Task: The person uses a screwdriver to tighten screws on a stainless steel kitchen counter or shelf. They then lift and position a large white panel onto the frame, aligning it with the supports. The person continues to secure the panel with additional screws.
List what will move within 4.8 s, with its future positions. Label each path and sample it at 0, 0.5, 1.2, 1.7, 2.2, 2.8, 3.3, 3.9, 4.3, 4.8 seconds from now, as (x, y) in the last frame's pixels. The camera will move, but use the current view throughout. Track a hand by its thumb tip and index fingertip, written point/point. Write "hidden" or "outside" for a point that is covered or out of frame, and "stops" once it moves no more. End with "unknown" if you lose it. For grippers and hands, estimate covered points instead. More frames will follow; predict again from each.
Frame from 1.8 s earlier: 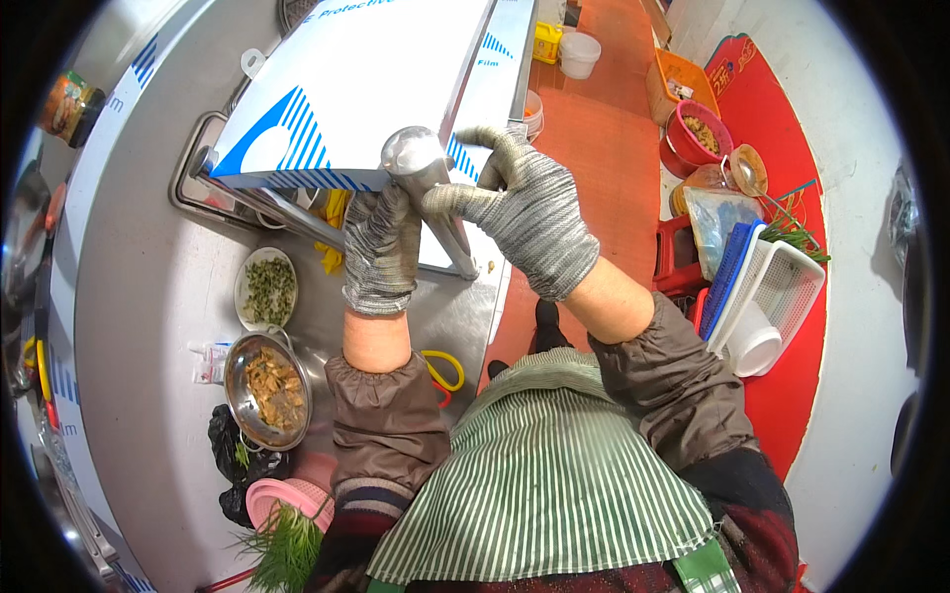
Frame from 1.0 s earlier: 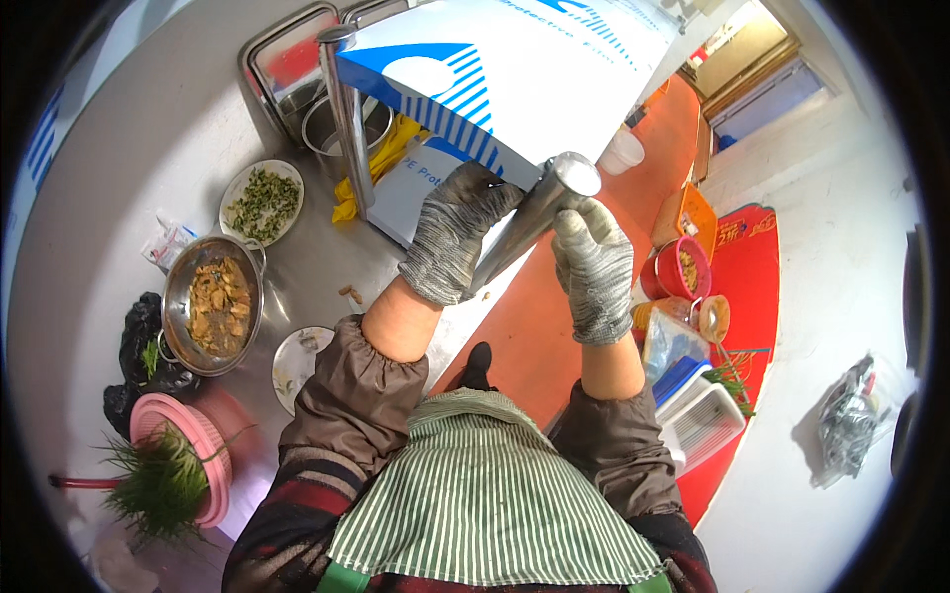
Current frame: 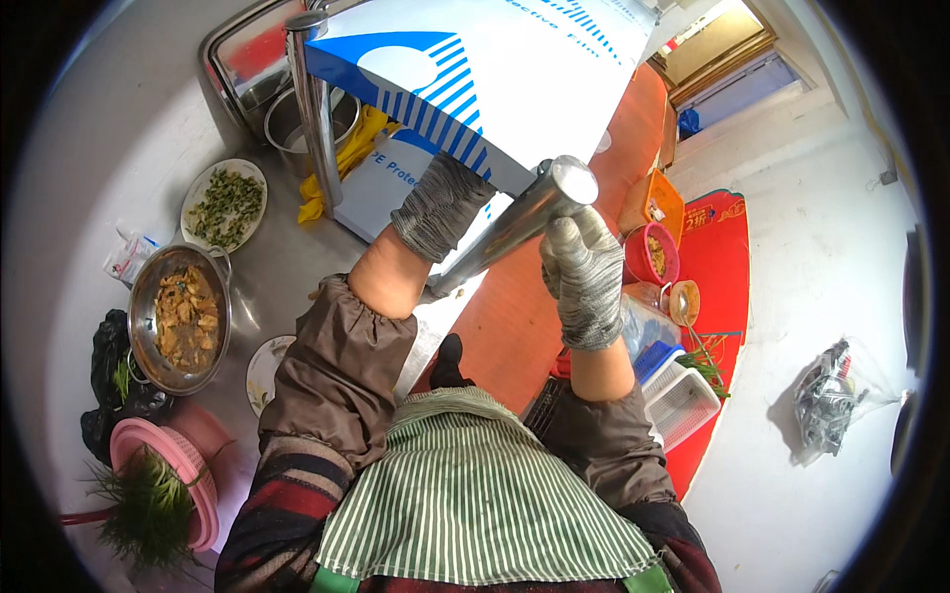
small metal hex key: hidden hidden hidden hidden hidden hidden hidden (531, 333) (558, 243) (560, 237)
left hand: (507, 175)/(509, 156) (511, 160)/(521, 141) (550, 250)/(547, 197) (548, 231)/(547, 191) (540, 236)/(530, 195) (544, 226)/(534, 183) (534, 223)/(534, 208) (536, 224)/(539, 196) (543, 229)/(533, 187) (551, 231)/(547, 195)
right hand: (552, 216)/(545, 211) (552, 220)/(542, 209) (569, 220)/(532, 207) (568, 225)/(531, 211) (569, 220)/(527, 213) (535, 319)/(521, 305) (523, 413)/(515, 399) (549, 337)/(544, 320) (555, 277)/(573, 246) (556, 262)/(568, 250)

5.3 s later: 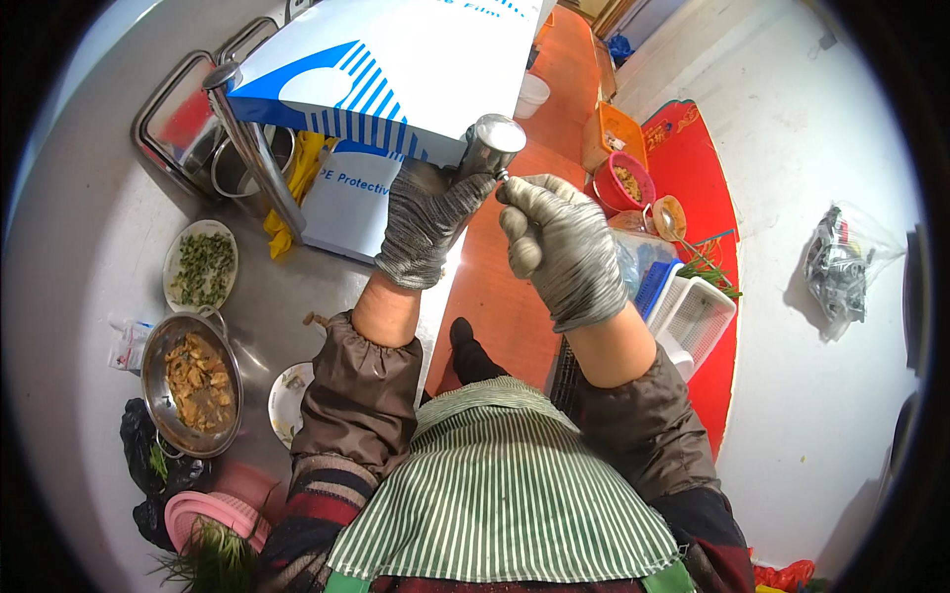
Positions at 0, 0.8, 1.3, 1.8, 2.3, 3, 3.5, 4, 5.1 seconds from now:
left hand: (497, 182)/(486, 143) (490, 173)/(490, 149) (492, 174)/(491, 147) (498, 180)/(486, 143) (489, 172)/(490, 142) (495, 189)/(490, 163) (500, 187)/(483, 141) (497, 187)/(482, 141) (493, 181)/(478, 150)
right hand: (520, 186)/(505, 195) (526, 189)/(507, 188) (519, 203)/(503, 181) (502, 229)/(513, 187) (510, 201)/(537, 215) (530, 194)/(535, 220) (542, 182)/(526, 235) (499, 236)/(531, 219) (525, 183)/(502, 186)

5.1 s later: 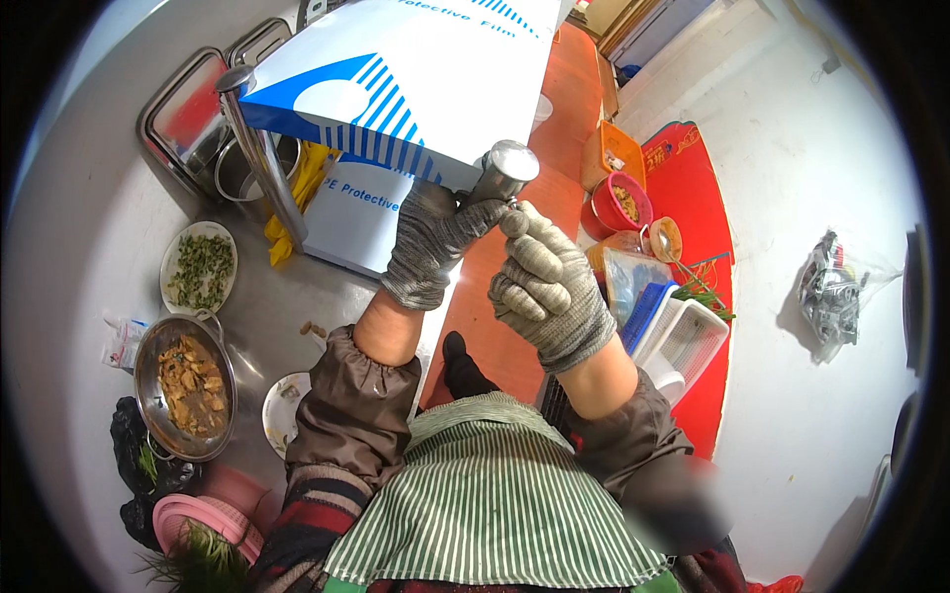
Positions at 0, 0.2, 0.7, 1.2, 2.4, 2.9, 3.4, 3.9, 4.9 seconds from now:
left hand: (503, 205)/(488, 172) (505, 208)/(494, 168) (509, 210)/(486, 181) (510, 220)/(496, 169) (500, 205)/(500, 179) (501, 204)/(485, 172) (469, 229)/(476, 240) (481, 216)/(486, 242) (486, 211)/(498, 223)
right hand: (534, 209)/(513, 212) (537, 199)/(504, 235) (471, 234)/(542, 253) (468, 261)/(529, 233) (542, 193)/(531, 237) (559, 191)/(507, 232) (522, 183)/(499, 227) (521, 177)/(507, 178) (512, 221)/(496, 261)

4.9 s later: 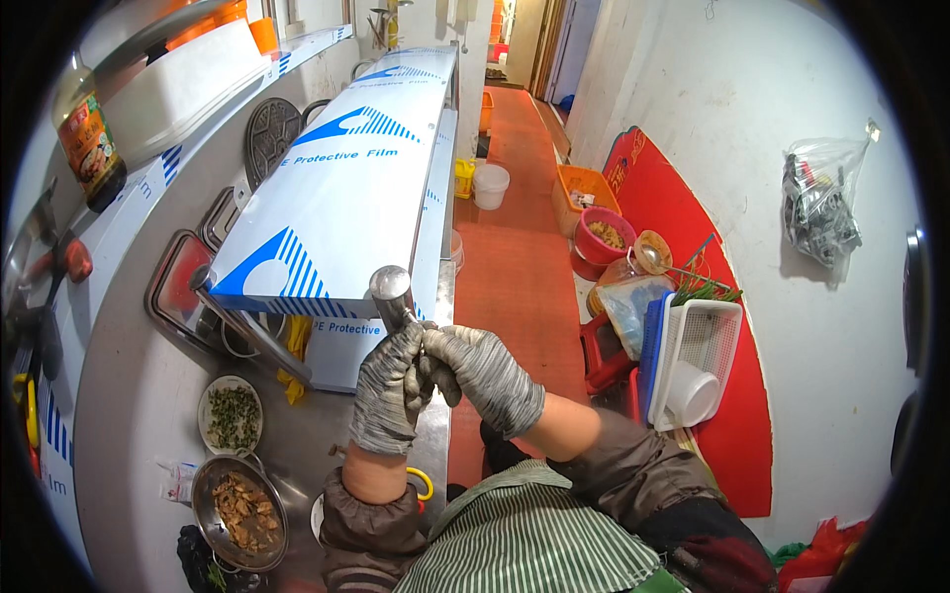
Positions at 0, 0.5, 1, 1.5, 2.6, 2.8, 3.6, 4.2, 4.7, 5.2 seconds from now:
small metal hex key: hidden (437, 333) (424, 316) (437, 321) (430, 321) (435, 318) (432, 319) (449, 322) stops
left hand: (410, 328)/(428, 333) (417, 333)/(437, 328) (375, 301)/(396, 285) (405, 309)/(401, 275) (433, 325)/(415, 288) (429, 322)/(413, 289) (430, 322)/(411, 284) (434, 319)/(410, 280) (423, 320)/(413, 278) (433, 321)/(418, 277)
right hand: (428, 332)/(427, 367) (437, 357)/(460, 349) (436, 334)/(456, 343) (460, 318)/(454, 347) (446, 323)/(430, 341) (451, 321)/(431, 337) (442, 355)/(438, 334) (458, 343)/(470, 329) (464, 312)/(459, 347) (458, 333)/(460, 342)

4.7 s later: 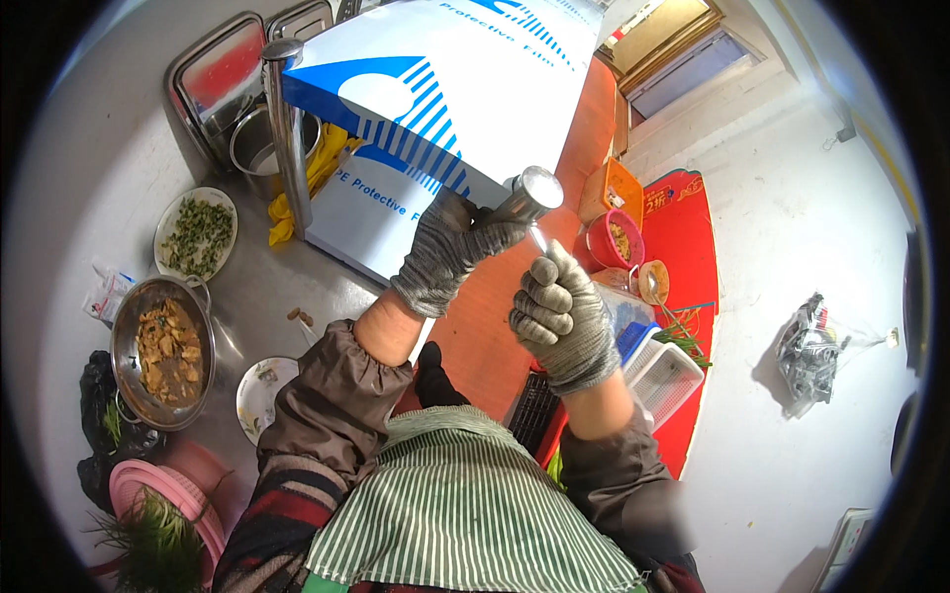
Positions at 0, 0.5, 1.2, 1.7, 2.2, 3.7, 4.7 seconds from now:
left hand: (529, 226)/(524, 178) (512, 232)/(531, 181) (528, 241)/(513, 186) (495, 209)/(504, 161) (519, 198)/(531, 147) (491, 240)/(487, 201) (529, 228)/(564, 185)
right hand: (558, 243)/(548, 275) (551, 259)/(536, 269) (557, 245)/(534, 259) (561, 247)/(538, 254) (555, 255)/(532, 257) (554, 244)/(533, 246) (549, 229)/(543, 258)

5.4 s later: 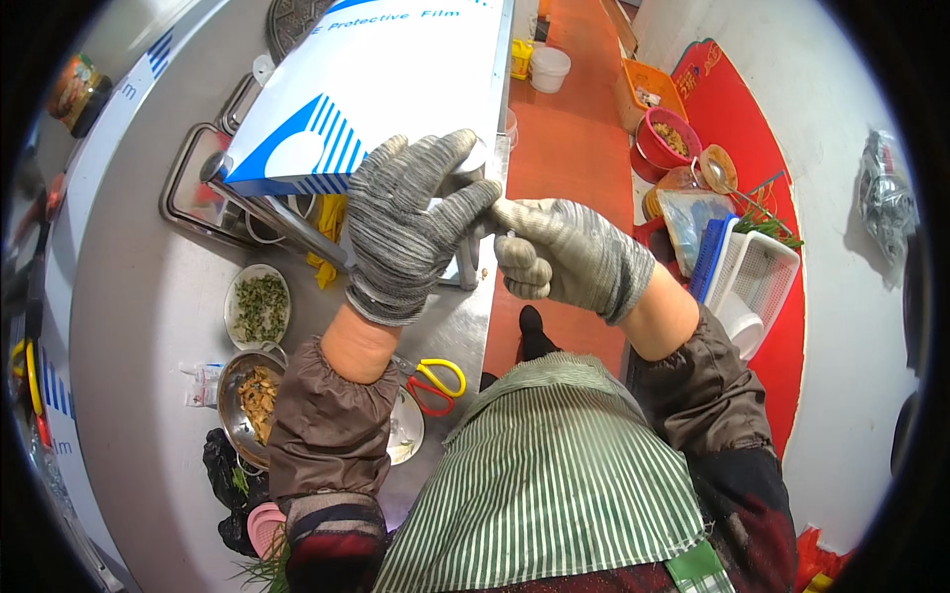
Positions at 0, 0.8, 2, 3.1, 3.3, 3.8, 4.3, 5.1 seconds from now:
small metal hex key: (506, 230) hidden hidden hidden (498, 210) (496, 214) (489, 195) (491, 181)
left hand: (476, 204)/(494, 187) (483, 210)/(494, 191) (484, 199)/(469, 165) (476, 200)/(491, 179) (472, 200)/(493, 181) (475, 210)/(492, 185) (467, 205)/(454, 184) (492, 196)/(464, 174)
right hand: (505, 196)/(492, 234) (511, 200)/(507, 227) (496, 208)/(481, 247) (492, 218)/(507, 227) (510, 201)/(501, 236) (506, 236)/(531, 223) (493, 210)/(492, 234) (493, 198)/(495, 195)

